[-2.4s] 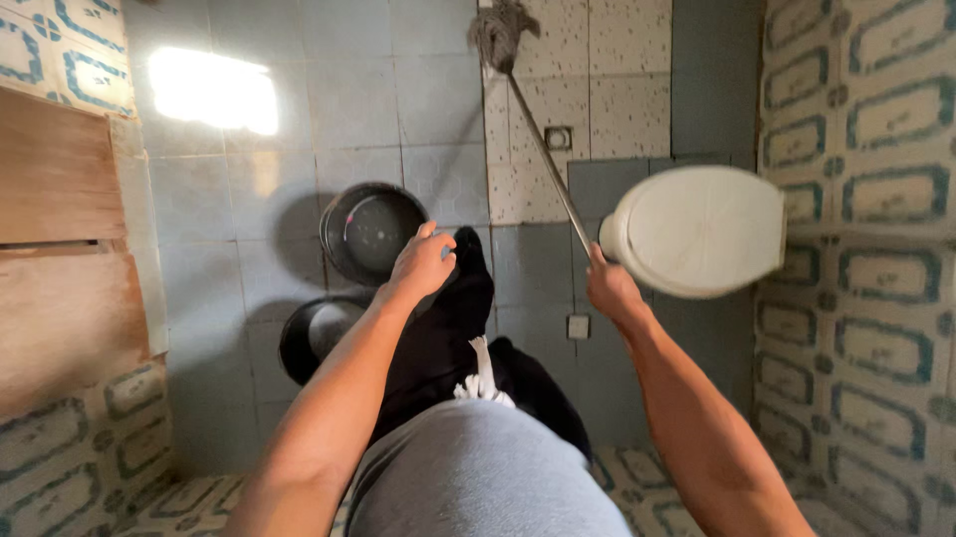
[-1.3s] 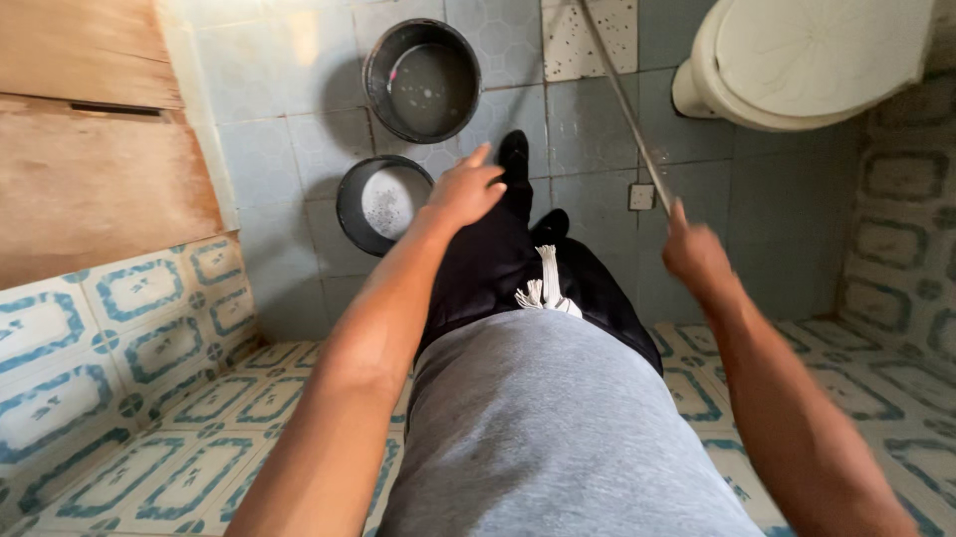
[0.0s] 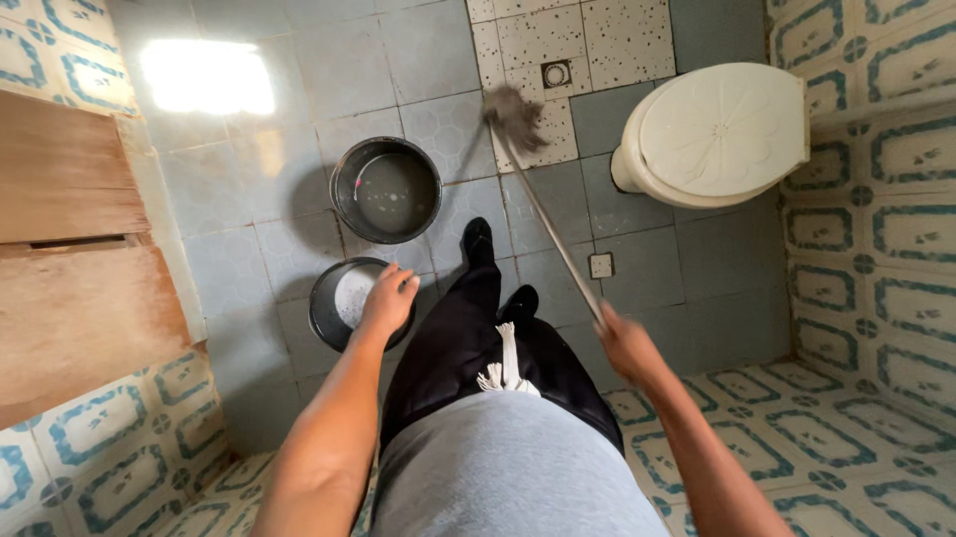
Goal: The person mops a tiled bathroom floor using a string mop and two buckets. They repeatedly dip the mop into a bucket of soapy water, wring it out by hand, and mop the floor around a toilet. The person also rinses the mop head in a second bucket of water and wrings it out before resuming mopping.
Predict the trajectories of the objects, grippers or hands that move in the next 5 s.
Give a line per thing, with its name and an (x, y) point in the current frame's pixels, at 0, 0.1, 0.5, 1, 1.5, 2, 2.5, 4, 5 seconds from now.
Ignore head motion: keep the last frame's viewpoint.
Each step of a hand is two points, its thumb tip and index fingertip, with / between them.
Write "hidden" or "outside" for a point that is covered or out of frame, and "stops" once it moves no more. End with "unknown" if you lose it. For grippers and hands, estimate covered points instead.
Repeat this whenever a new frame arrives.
string mop with metal handle: (538, 206) (533, 182) (547, 180) (596, 195) (581, 90) (578, 175) (571, 140) (605, 153) (573, 182)
left hand: (415, 279)/(409, 269) (421, 269)/(414, 257) (453, 255)/(447, 243) (442, 247)/(435, 234) (429, 195)/(423, 187) (481, 169)/(478, 164) (428, 202)/(423, 191) (422, 212)/(417, 207) (431, 237)/(424, 230)
right hand: (600, 328)/(597, 307) (581, 282)/(581, 268) (637, 321)/(639, 290) (635, 322)/(636, 311) (624, 244)/(636, 217) (616, 323)/(619, 306) (603, 274)/(612, 239) (652, 306)/(663, 294) (677, 325)/(687, 331)

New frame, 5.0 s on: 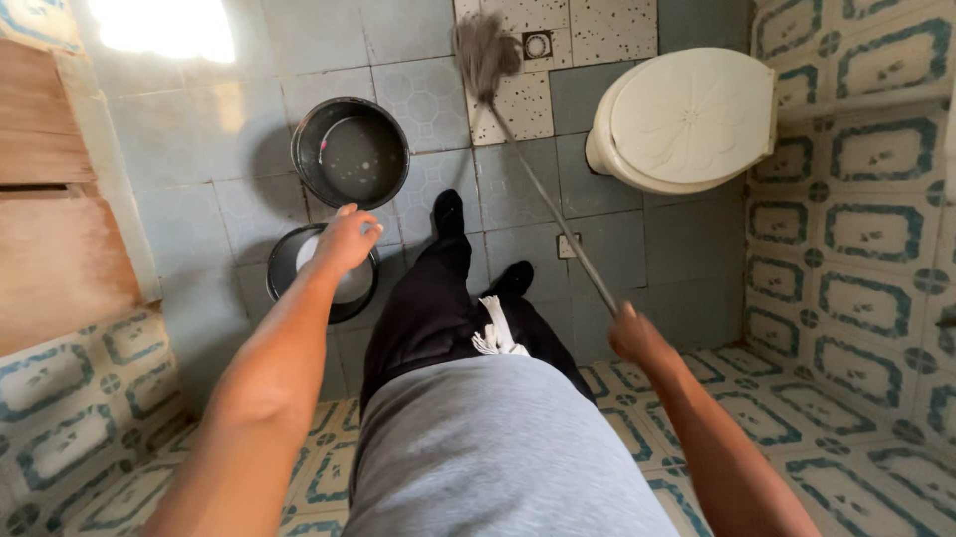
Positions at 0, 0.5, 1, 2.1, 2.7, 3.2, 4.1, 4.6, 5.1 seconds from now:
string mop with metal handle: (532, 176) (507, 152) (513, 187) (540, 193) (513, 155) (505, 86) outside outside (529, 167)
left hand: (379, 228)/(374, 220) (393, 231)/(388, 223) (389, 189)/(386, 183) (407, 253)/(402, 246) (390, 238)/(386, 231) (394, 160)/(391, 155) (479, 39)/(478, 27) (417, 121)/(415, 110) (550, 209)/(555, 195)
right hand: (622, 326)/(631, 332) (555, 271)/(567, 273) (597, 343)/(609, 347) (640, 353)/(641, 321) (585, 272)/(589, 269) (588, 252)/(591, 222) outside (633, 96)/(636, 75) (645, 336)/(643, 300)

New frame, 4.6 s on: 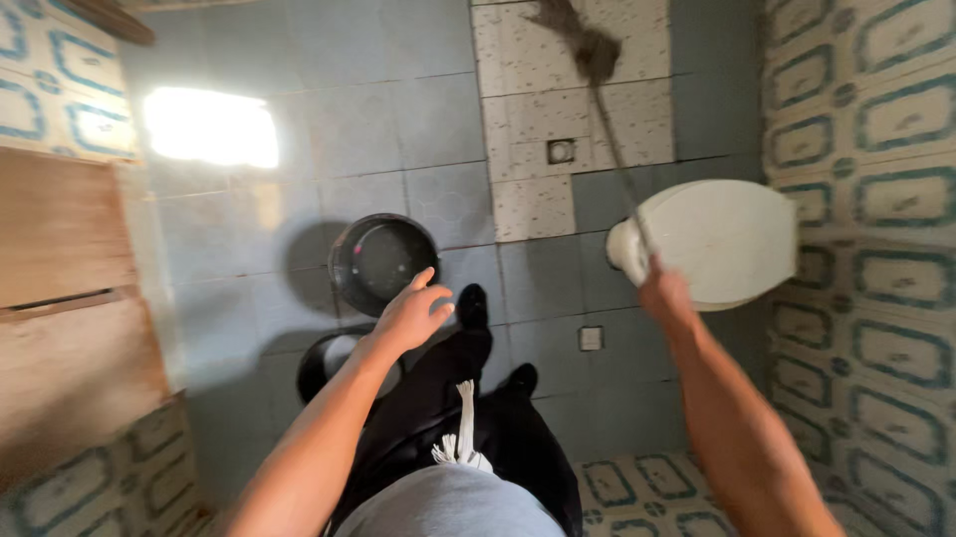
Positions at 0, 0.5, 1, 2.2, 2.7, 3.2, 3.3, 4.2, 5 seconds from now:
string mop with metal handle: (609, 134) (551, 326) (603, 327) (497, 403) (384, 459) (320, 432) (316, 411) (322, 366) (297, 373)
left hand: (449, 310)/(447, 294) (573, 386)/(577, 367) (653, 412)/(682, 397) (567, 433)/(564, 424) (466, 437)/(469, 434) (324, 490)/(321, 480) (320, 469)/(314, 457) (318, 405)/(311, 397) (293, 395)/(299, 393)
right hand: (651, 267)/(653, 246) (669, 523)/(665, 478) (684, 421)/(688, 417) (685, 494)/(696, 486) (495, 476)/(501, 459) (379, 441)/(384, 427) (373, 420)/(379, 408) (352, 374)/(354, 361) (310, 372)/(330, 371)

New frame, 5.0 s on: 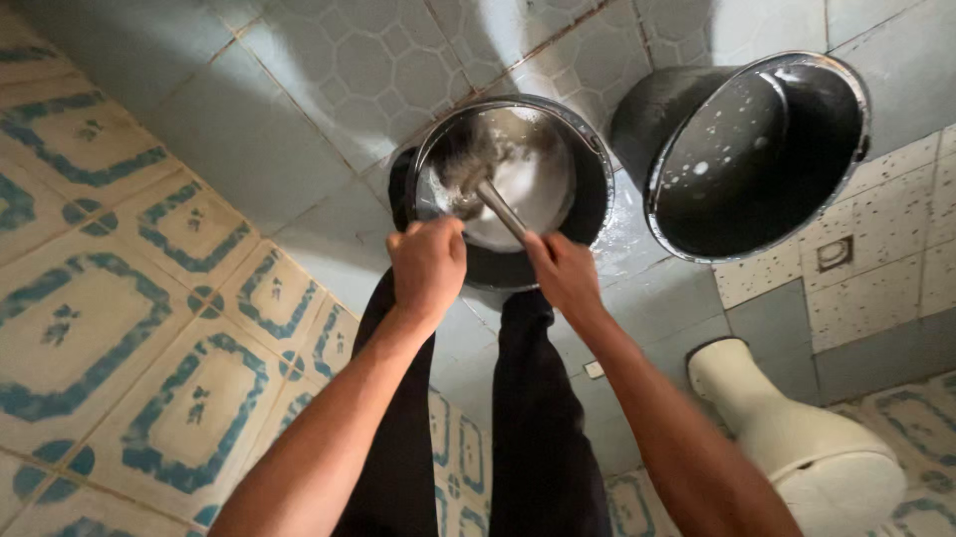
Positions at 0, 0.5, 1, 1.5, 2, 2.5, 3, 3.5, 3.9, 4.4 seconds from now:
string mop with metal handle: (496, 203) (526, 234) (532, 237) (539, 267) (513, 259) (520, 254) (515, 251) (488, 252) (484, 272) (475, 275)
left hand: (460, 228)/(457, 228) (523, 174)/(530, 173) (516, 177)/(523, 184) (470, 132)/(530, 140) (536, 192)/(529, 176) (507, 151)/(524, 181) (480, 177)/(494, 142) (503, 155)/(497, 173) (530, 182)/(503, 179) (514, 183)/(489, 176)
right hand: (528, 233)/(541, 258) (571, 272)/(555, 310) (530, 168)/(492, 196) (549, 308)/(506, 287) (493, 295)/(496, 280) (513, 295)/(501, 270) (521, 304)/(492, 290) (470, 273)/(476, 268) (448, 256)/(469, 264) (434, 266)/(455, 260)

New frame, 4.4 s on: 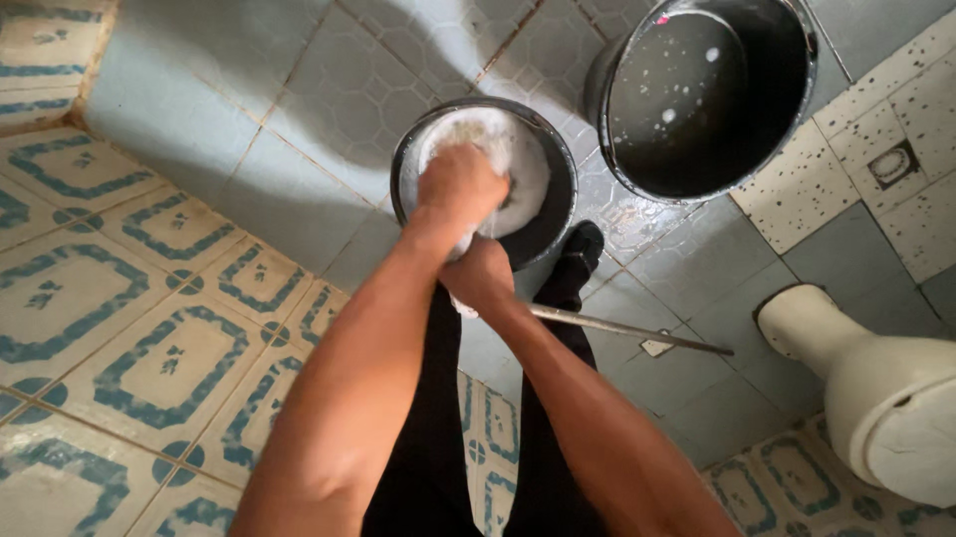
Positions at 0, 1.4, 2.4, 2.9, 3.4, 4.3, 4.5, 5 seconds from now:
string mop with metal handle: (475, 272) (883, 459) outside outside outside outside outside outside
left hand: (505, 174)/(479, 168) (782, 455)/(764, 433) (814, 533)/(797, 504) (705, 509)/(694, 487) (620, 502)/(613, 476) outside outside outside
right hand: (433, 266)/(457, 256) (857, 529)/(857, 522) outside outside outside outside outside outside

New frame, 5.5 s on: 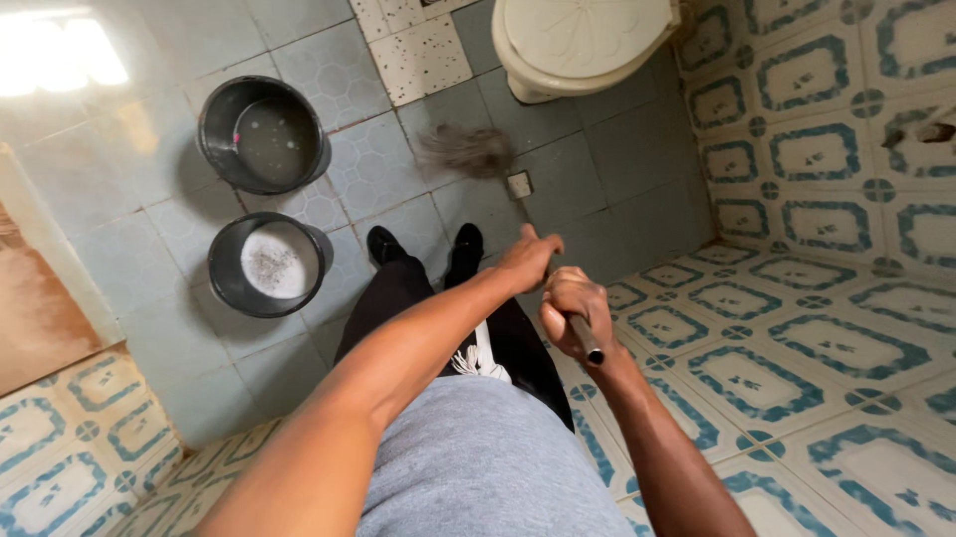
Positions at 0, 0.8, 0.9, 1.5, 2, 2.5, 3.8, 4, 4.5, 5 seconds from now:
string mop with metal handle: (523, 212) (508, 203) (470, 173) (457, 114) outside outside (459, 35) (456, 27) (457, 38) (471, 70)
left hand: (548, 266)/(559, 252) (559, 275)/(550, 268) (513, 244)/(508, 238) (342, 180)/(343, 178) (342, 102)/(344, 99) (333, 103)/(332, 105) (447, 129)/(440, 110) (407, 145)/(399, 129) (373, 171)/(365, 158) (344, 207)/(334, 199)
right hand: (543, 303)/(557, 311) (570, 276)/(569, 290) (514, 265)/(522, 270) (532, 186)/(533, 194) outside/(456, 10) (404, 62)/(428, 70) (507, 94)/(526, 104) (521, 78)/(530, 80) (549, 127)/(553, 110) (603, 183)/(610, 184)

